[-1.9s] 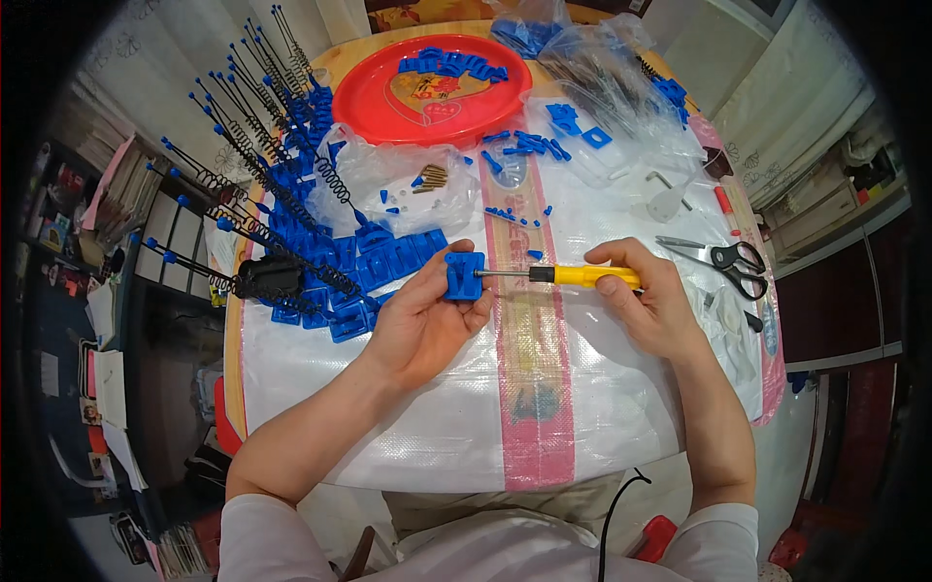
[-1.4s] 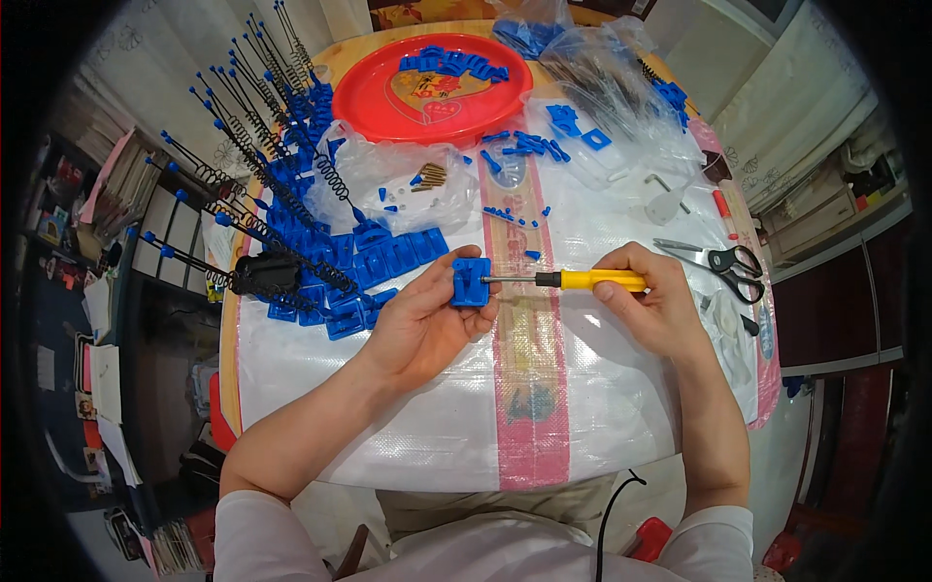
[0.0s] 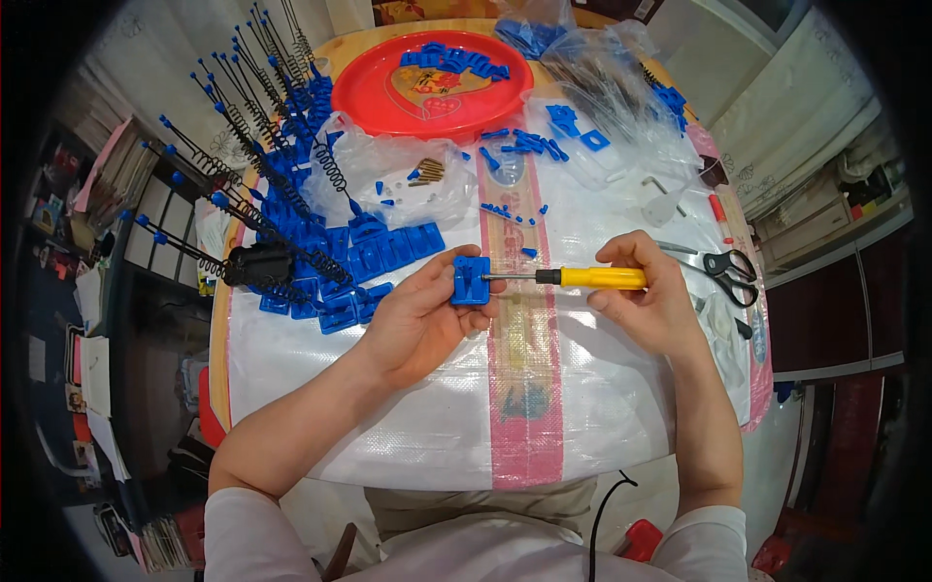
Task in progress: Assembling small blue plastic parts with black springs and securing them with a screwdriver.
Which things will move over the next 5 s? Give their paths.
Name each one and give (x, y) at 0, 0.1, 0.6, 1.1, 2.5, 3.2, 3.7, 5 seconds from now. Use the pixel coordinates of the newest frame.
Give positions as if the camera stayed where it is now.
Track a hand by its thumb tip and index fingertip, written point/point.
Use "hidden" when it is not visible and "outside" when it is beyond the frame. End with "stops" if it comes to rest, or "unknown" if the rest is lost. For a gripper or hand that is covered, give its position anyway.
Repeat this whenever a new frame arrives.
yellow-handled screwdriver: (584, 276) (583, 275) (582, 272) (580, 271) (582, 270) (583, 272) (582, 275) (571, 304)
right hand: (596, 288)/(606, 262) (598, 291)/(609, 259) (599, 288)/(604, 262) (594, 286)/(605, 267) (595, 283)/(606, 260) (598, 287)/(613, 258) (597, 288)/(605, 260) (569, 320)/(575, 291)

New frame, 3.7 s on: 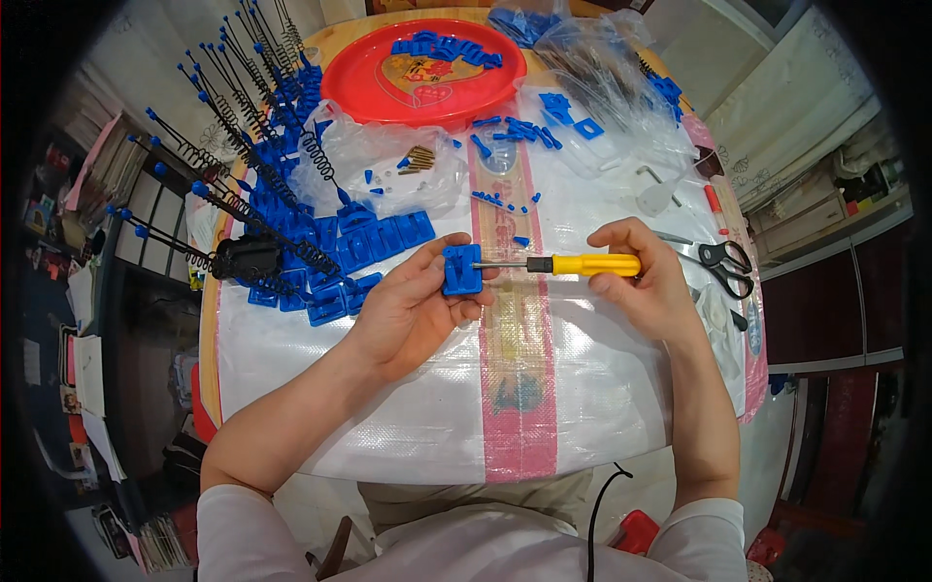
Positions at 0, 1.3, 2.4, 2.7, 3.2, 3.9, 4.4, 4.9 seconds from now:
yellow-handled screwdriver: (575, 265) (564, 295) stops
blue plastic base with hinged peg: (462, 269) (453, 283) stops
left hand: (442, 256)/(468, 239) (434, 262)/(464, 248) (456, 282)/(475, 250) (471, 298)/(477, 255) (481, 307)/(482, 263) (480, 310)/(476, 264) (480, 308)/(481, 266) (481, 307)/(484, 263)
right hand: (590, 279)/(599, 250) (562, 311)/(569, 281) (566, 312)/(574, 291) (570, 307)/(582, 288) (566, 314)/(573, 296) (562, 318)/(565, 306) (564, 315)/(573, 296) (566, 311)/(567, 293)

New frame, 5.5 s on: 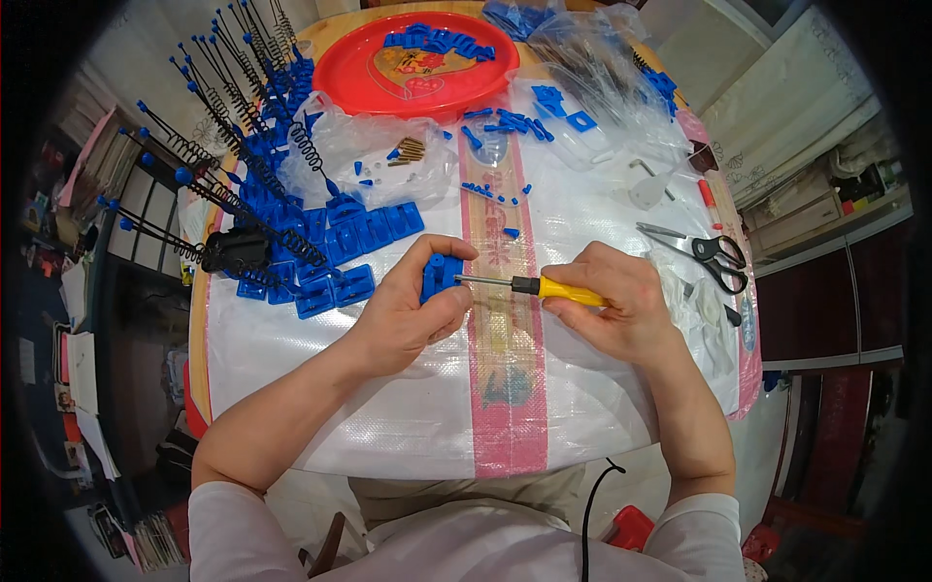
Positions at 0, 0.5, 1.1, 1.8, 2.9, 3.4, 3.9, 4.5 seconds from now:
left hand: (468, 296)/(471, 258) (472, 299)/(475, 262) (470, 298)/(474, 283) (468, 301)/(475, 293) (466, 287)/(470, 270) (469, 292)/(475, 280) (469, 298)/(473, 284) (473, 304)/(477, 290)

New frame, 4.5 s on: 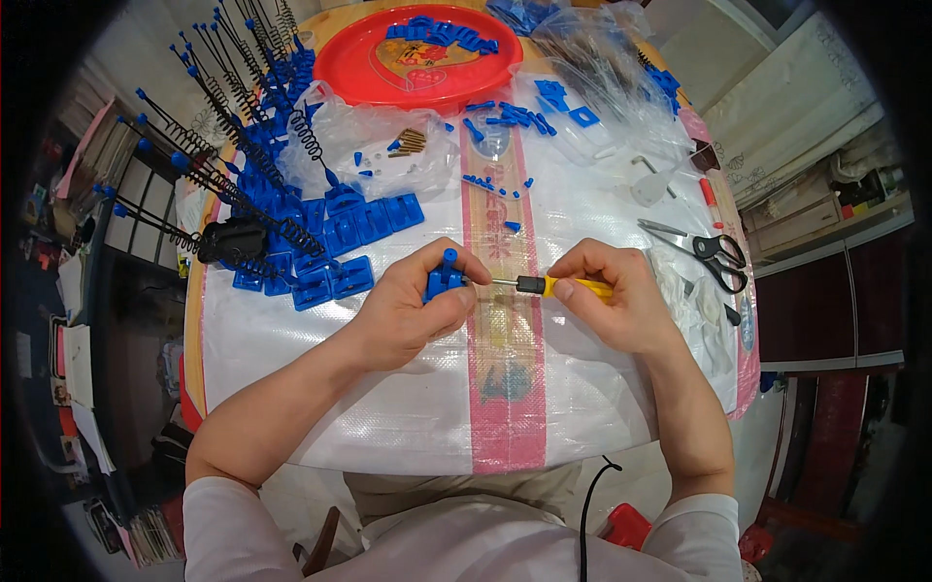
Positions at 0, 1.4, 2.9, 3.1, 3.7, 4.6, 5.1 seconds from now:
yellow-handled screwdriver: (561, 288) (554, 276) (556, 285) (553, 286) (555, 288) (553, 277) (550, 261)
blue plastic base with hinged peg: (444, 278) (433, 260) (436, 272) (435, 271) (436, 273) (434, 259) (424, 252)
left hand: (473, 298)/(478, 283) (464, 277)/(470, 259) (464, 297)/(464, 285) (462, 298)/(460, 287) (464, 300)/(463, 289) (463, 280)/(471, 253) (454, 272)/(456, 246)
right hand: (559, 289)/(561, 282) (560, 295)/(551, 262) (552, 298)/(553, 278) (549, 301)/(549, 281) (548, 301)/(550, 286) (557, 290)/(558, 263) (557, 279)/(573, 250)

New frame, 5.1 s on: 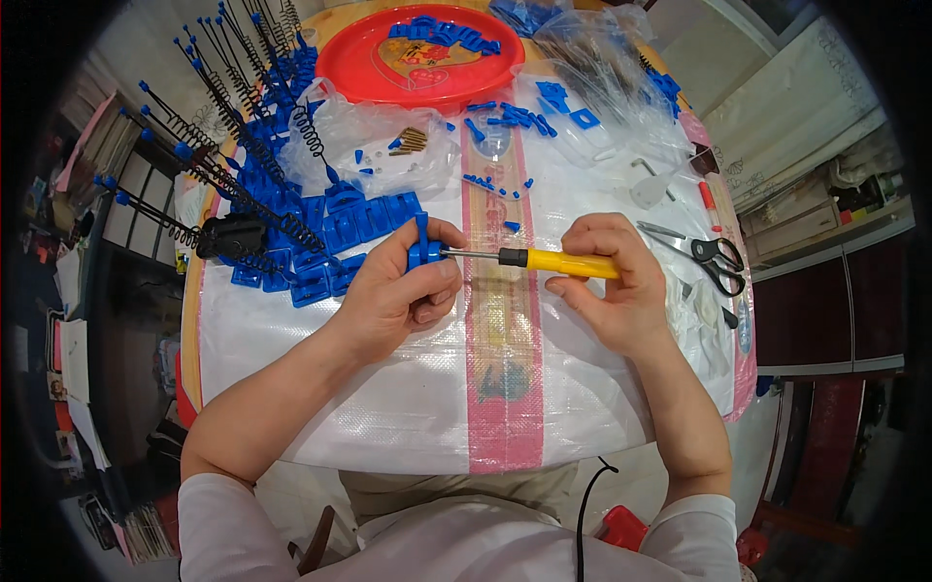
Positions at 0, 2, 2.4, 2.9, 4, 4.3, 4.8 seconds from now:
yellow-handled screwdriver: (549, 260) (550, 261) (553, 257) (551, 263) (550, 278) (552, 291) (552, 296)
blue plastic base with hinged peg: (424, 250) (428, 252) (428, 259) (420, 262) (424, 276) (432, 281) (435, 285)
left hand: (453, 270)/(455, 244) (458, 273)/(455, 256) (456, 268)/(455, 256) (446, 280)/(459, 268) (460, 288)/(468, 274) (466, 295)/(479, 278) (467, 300)/(479, 290)
right hand: (556, 279)/(572, 250) (553, 281)/(553, 253) (569, 273)/(578, 250) (567, 279)/(574, 251) (560, 286)/(552, 280) (547, 305)/(547, 278) (543, 309)/(537, 287)

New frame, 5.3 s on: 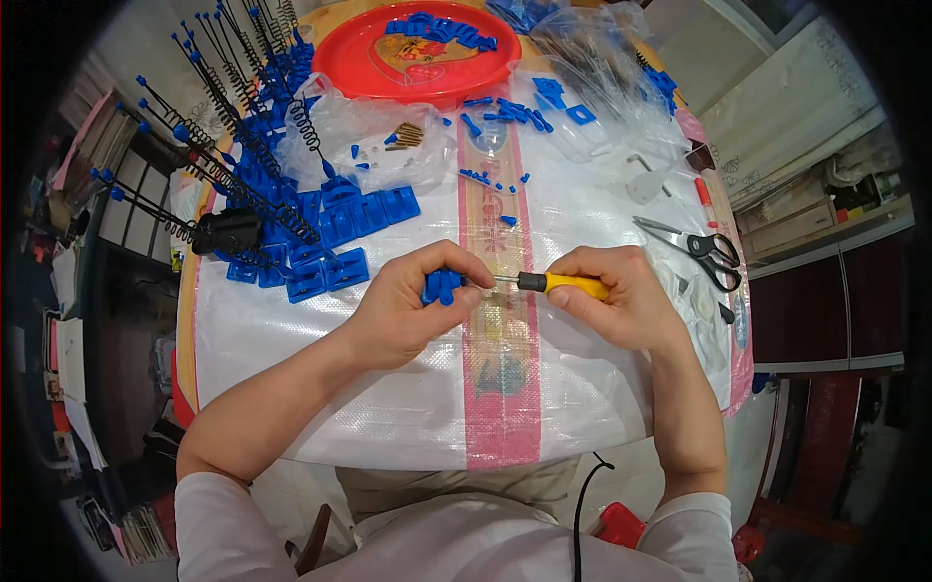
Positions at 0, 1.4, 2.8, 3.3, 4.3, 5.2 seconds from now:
yellow-handled screwdriver: (562, 285) (591, 233) (596, 238) stops
blue rectangular plastic plate: (402, 202) (402, 202) (482, 222) (472, 246) (476, 256) (473, 259)
left hand: (471, 297)/(484, 283) (473, 312)/(484, 285) (463, 255)/(472, 267) (462, 261)/(463, 281) (450, 251)/(462, 234) (456, 252)/(465, 234)
right hand: (557, 296)/(555, 280) (580, 230)/(588, 215) (512, 209)/(490, 229) (510, 229)/(482, 206) (500, 287)/(468, 212) (498, 270)/(468, 225)

